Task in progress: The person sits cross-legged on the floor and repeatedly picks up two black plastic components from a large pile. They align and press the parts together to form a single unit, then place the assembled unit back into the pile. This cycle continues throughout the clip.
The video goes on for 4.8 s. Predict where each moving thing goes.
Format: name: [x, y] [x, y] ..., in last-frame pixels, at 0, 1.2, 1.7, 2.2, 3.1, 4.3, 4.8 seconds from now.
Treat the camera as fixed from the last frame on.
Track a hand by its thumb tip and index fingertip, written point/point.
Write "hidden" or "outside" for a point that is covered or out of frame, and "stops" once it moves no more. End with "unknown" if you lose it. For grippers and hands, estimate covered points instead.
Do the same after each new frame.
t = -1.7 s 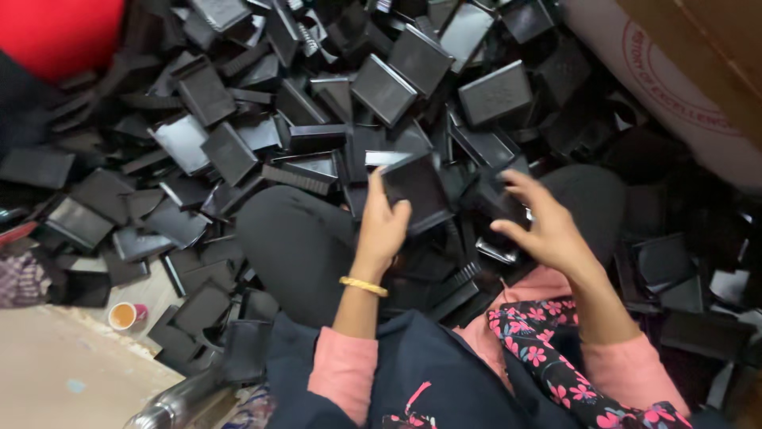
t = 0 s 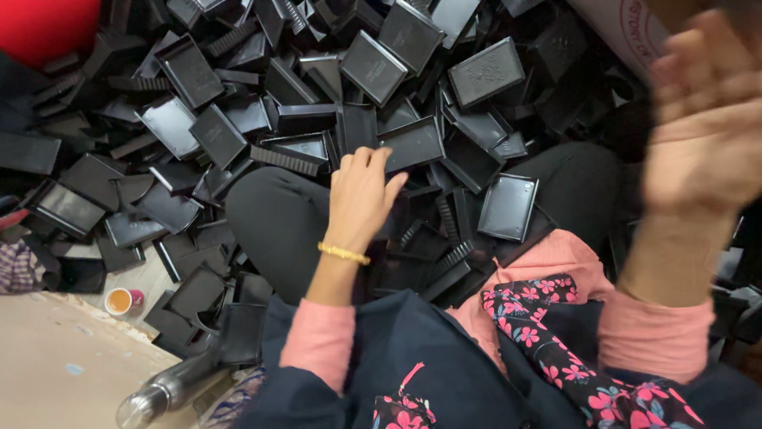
black plastic tray: hidden [421, 185] [426, 216] [427, 222] hidden hidden hidden
ribbed black plastic lid: hidden [449, 202] [439, 215] [437, 221] hidden hidden hidden
black plastic tray: [295, 150] [295, 150] [295, 150] [295, 150] [295, 150] [390, 200] [424, 230]
ribbed black plastic lid: [412, 144] [412, 144] [412, 144] [412, 144] [412, 144] [419, 189] [428, 219]
left hand: [403, 181]/[388, 163] [436, 208]/[417, 160] [406, 183]/[430, 168] [413, 187]/[433, 168] [354, 154]/[340, 130] [370, 170]/[394, 148] [416, 188]/[405, 183]
right hand: [760, 83]/[733, 51] [439, 251]/[456, 217] [439, 254]/[446, 196] [449, 249]/[446, 201] [536, 115]/[546, 81] [412, 207]/[435, 146] [446, 210]/[423, 205]

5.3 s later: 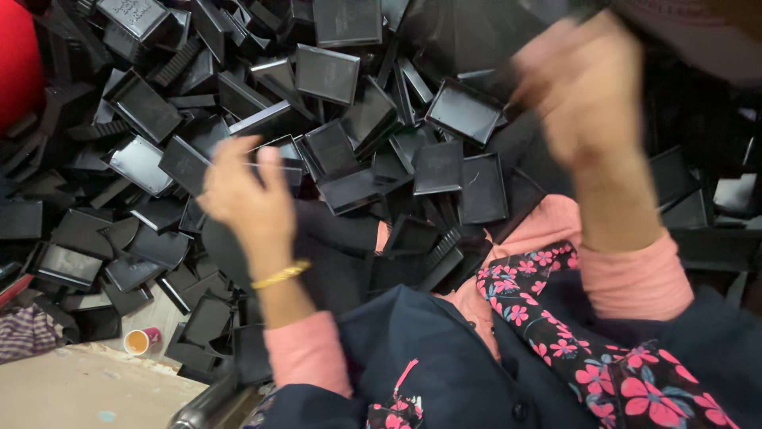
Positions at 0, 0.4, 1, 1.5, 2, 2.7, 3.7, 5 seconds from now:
black plastic tray: [283, 170] [253, 140] [363, 194] [389, 231] hidden hidden hidden hidden
ribbed black plastic lid: [437, 168] [437, 168] [392, 197] [394, 222] hidden hidden hidden hidden
black plastic tray: hidden hidden hidden hidden hidden [388, 200] [393, 242] hidden
ribbed black plastic lid: hidden hidden hidden hidden hidden [466, 133] [395, 231] hidden
left hand: [277, 155]/[255, 146] [246, 160]/[232, 141] [316, 173]/[359, 139] [349, 175]/[356, 189] [367, 174]/[351, 163] [356, 177]/[355, 150] [313, 200]/[362, 213] [329, 157]/[363, 126]
right hand: [509, 73]/[517, 69] [400, 194]/[413, 147] [410, 222]/[417, 167] [426, 227]/[411, 211] [527, 95]/[555, 98] [480, 187]/[495, 169] [417, 264]/[429, 235] [436, 211]/[449, 147]

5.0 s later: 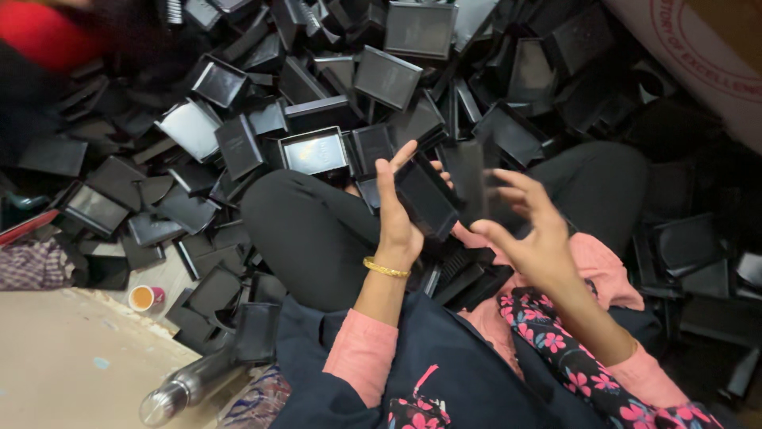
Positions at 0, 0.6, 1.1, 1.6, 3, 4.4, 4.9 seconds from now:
black plastic tray: [425, 197] [430, 218] [433, 217] hidden hidden hidden hidden
ribbed black plastic lid: [474, 179] [442, 214] [437, 204] hidden hidden hidden hidden
glossy black plastic tray: [313, 151] [313, 151] [313, 151] [321, 147] [417, 225] hidden hidden
ribbed black plastic lid: [512, 135] [512, 135] [512, 135] [498, 121] [419, 213] hidden hidden
black plastic tray: hidden hidden hidden hidden [463, 177] [445, 209] [446, 224]
black plastic lid: hidden hidden hidden hidden hidden [594, 199] [464, 221]
left hand: [385, 159]/[418, 138] [401, 169]/[437, 164] [410, 177]/[399, 189] [361, 164]/[355, 163] [370, 171]/[387, 186] [434, 194]/[442, 182] [422, 174]/[432, 172]
right hand: [473, 227]/[496, 172] [454, 255]/[458, 208] [468, 235]/[475, 217] [470, 131]/[479, 81] [442, 247]/[450, 215] [573, 235]/[608, 199] [461, 264]/[480, 207]

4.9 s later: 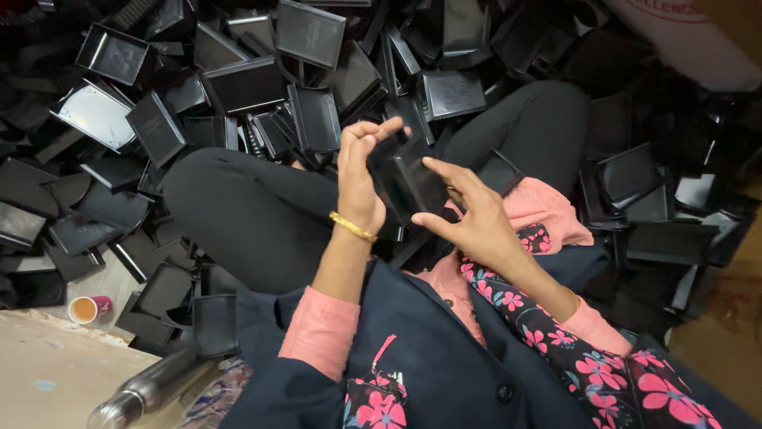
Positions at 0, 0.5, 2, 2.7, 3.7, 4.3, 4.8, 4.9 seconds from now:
black plastic tray: hidden hidden [360, 158] [409, 185] hidden hidden hidden hidden
black plastic lid: hidden hidden [562, 154] [426, 180] hidden hidden hidden hidden
black plastic tray: [370, 212] [370, 212] [370, 212] [370, 212] [383, 208] [368, 132] [396, 164] [384, 160]
ribbed black plastic lid: hidden hidden hidden hidden hidden [458, 113] [421, 167] [433, 160]
left hand: [367, 132]/[378, 128] [351, 133]/[387, 126] [320, 129]/[364, 107] [386, 145]/[417, 132] [389, 180]/[384, 168] [372, 160]/[359, 103] [367, 135]/[399, 113] [360, 136]/[390, 115]
right hand: [418, 220]/[431, 160] [411, 224]/[421, 164] [591, 165]/[604, 140] [428, 230]/[443, 177] outside [455, 144]/[477, 123] [410, 202]/[435, 151] [413, 192]/[443, 135]

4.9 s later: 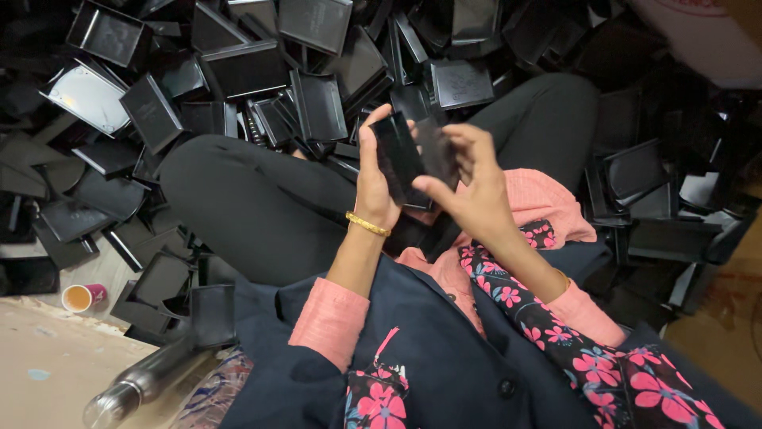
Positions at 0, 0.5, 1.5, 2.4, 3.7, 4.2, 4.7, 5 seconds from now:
black plastic tray: [395, 157] [408, 179] hidden hidden hidden hidden hidden hidden
ribbed black plastic lid: [436, 155] [418, 177] hidden hidden hidden hidden hidden hidden
black plastic tray: hidden hidden [380, 122] [403, 170] hidden hidden hidden hidden
black plastic lid: hidden hidden [401, 232] [424, 169] hidden hidden hidden hidden
black plastic tray: [318, 106] [318, 106] [318, 106] [318, 106] [323, 106] [333, 103] [349, 128] [339, 122]
ribbed black plastic lid: hidden hidden hidden hidden [459, 78] [422, 86] [371, 126] [375, 145]
left hand: [365, 130]/[394, 109] [376, 132]/[406, 136] [361, 136]/[351, 102] [372, 132]/[399, 128] [315, 92]/[291, 62] [301, 95]/[307, 53] [317, 98]/[352, 75] [305, 95]/[339, 70]
right hand: [416, 186]/[447, 131] [425, 180]/[416, 167] [414, 219]/[414, 205] [417, 189]/[442, 132] [514, 58]/[512, 41] [410, 131]/[433, 53] [354, 150]/[383, 82] [364, 159]/[388, 99]

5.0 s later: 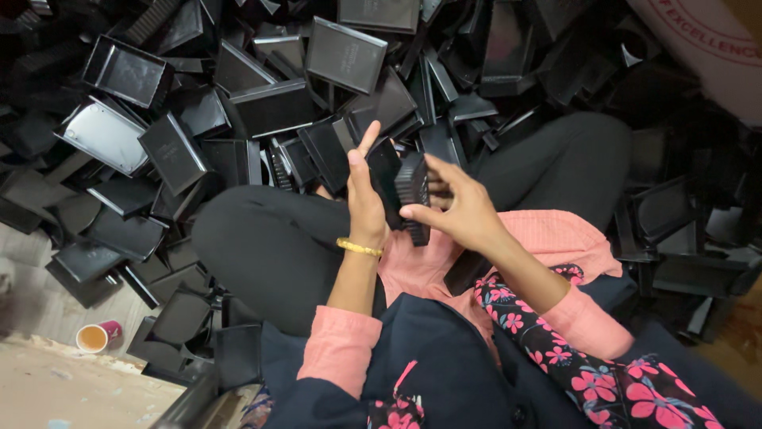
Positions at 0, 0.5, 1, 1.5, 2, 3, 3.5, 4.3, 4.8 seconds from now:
black plastic tray: [385, 181] [398, 189] [409, 196] [419, 204] [414, 222] hidden hidden hidden hidden
ribbed black plastic lid: [414, 197] [416, 195] [426, 195] [430, 202] [421, 215] hidden hidden hidden hidden
black plastic tray: hidden hidden hidden hidden hidden hidden [331, 144] [417, 203] [429, 211]
ribbed black plastic lid: hidden hidden hidden hidden hidden hidden [467, 177] [431, 207] [455, 202]
left hand: [349, 153]/[378, 123] [377, 161]/[400, 133] [379, 161]/[408, 136] [401, 171]/[421, 148] [392, 158]/[383, 183] [283, 156]/[269, 146] [317, 123]/[295, 96] [398, 181]/[398, 142] [400, 186]/[418, 141]
right hand: [405, 213]/[426, 150] [410, 212]/[426, 150] [420, 211]/[424, 153] [428, 215]/[429, 163] [430, 225]/[427, 211] [435, 156]/[432, 133] [488, 166]/[487, 143] [442, 237]/[453, 219] [445, 248]/[468, 184]

